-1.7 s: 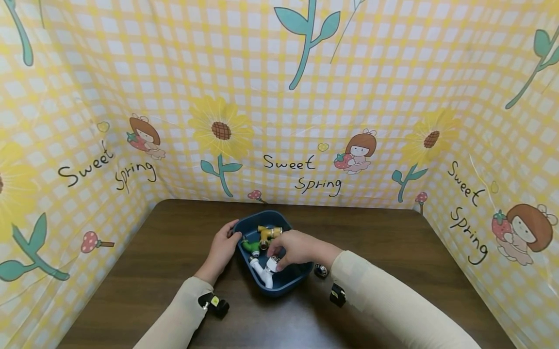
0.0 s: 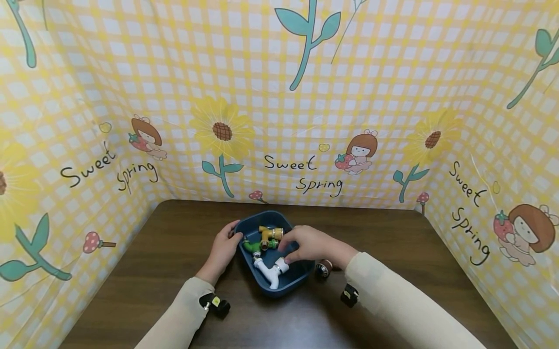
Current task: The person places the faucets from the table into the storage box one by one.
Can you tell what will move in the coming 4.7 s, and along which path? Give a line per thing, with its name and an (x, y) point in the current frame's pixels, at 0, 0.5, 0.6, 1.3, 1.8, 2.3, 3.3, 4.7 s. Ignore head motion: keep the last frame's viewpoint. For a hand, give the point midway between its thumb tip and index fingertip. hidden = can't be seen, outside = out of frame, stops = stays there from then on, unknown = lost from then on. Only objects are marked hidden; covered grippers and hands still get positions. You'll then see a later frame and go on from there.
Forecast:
right hand: (272, 255) (280, 246) (281, 245) (297, 240) (308, 241) (316, 244) (327, 252) (328, 262)

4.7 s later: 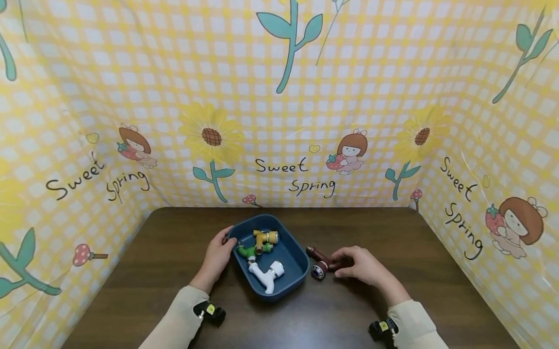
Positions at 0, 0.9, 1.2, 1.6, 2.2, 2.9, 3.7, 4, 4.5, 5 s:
brown faucet: (321, 264) (321, 263) (320, 263) (319, 263) (319, 263) (321, 261) (326, 254) (327, 250) (324, 244) (318, 240)
right hand: (323, 263) (321, 266) (320, 266) (318, 264) (319, 263) (320, 260) (327, 252) (329, 249) (327, 242) (320, 237)

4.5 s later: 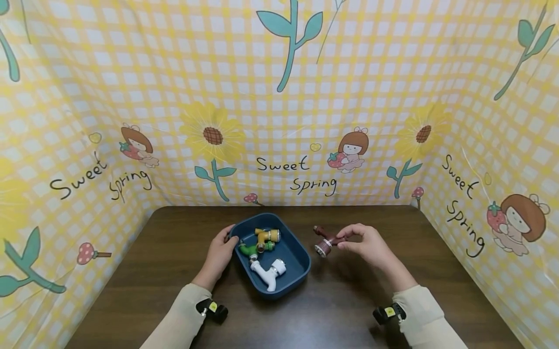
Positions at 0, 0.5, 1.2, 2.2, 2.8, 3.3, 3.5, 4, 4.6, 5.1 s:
brown faucet: (326, 242) (319, 239) (306, 235) (286, 236) (277, 238) (275, 241) (274, 241) (271, 244) (270, 246) (269, 248)
right hand: (328, 240) (321, 235) (306, 231) (285, 231) (276, 232) (273, 234) (272, 235) (269, 239) (268, 243) (267, 246)

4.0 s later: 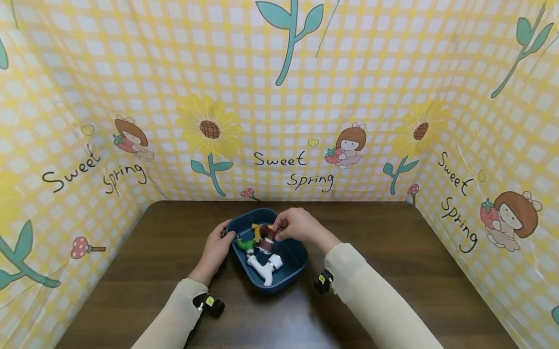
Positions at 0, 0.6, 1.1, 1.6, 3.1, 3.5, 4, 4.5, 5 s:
brown faucet: (268, 239) (267, 241) (266, 244) (266, 246) (271, 250) stops
right hand: (266, 235) (265, 239) (264, 242) (265, 245) (270, 244) (273, 244) (276, 243) (277, 242) (280, 240)

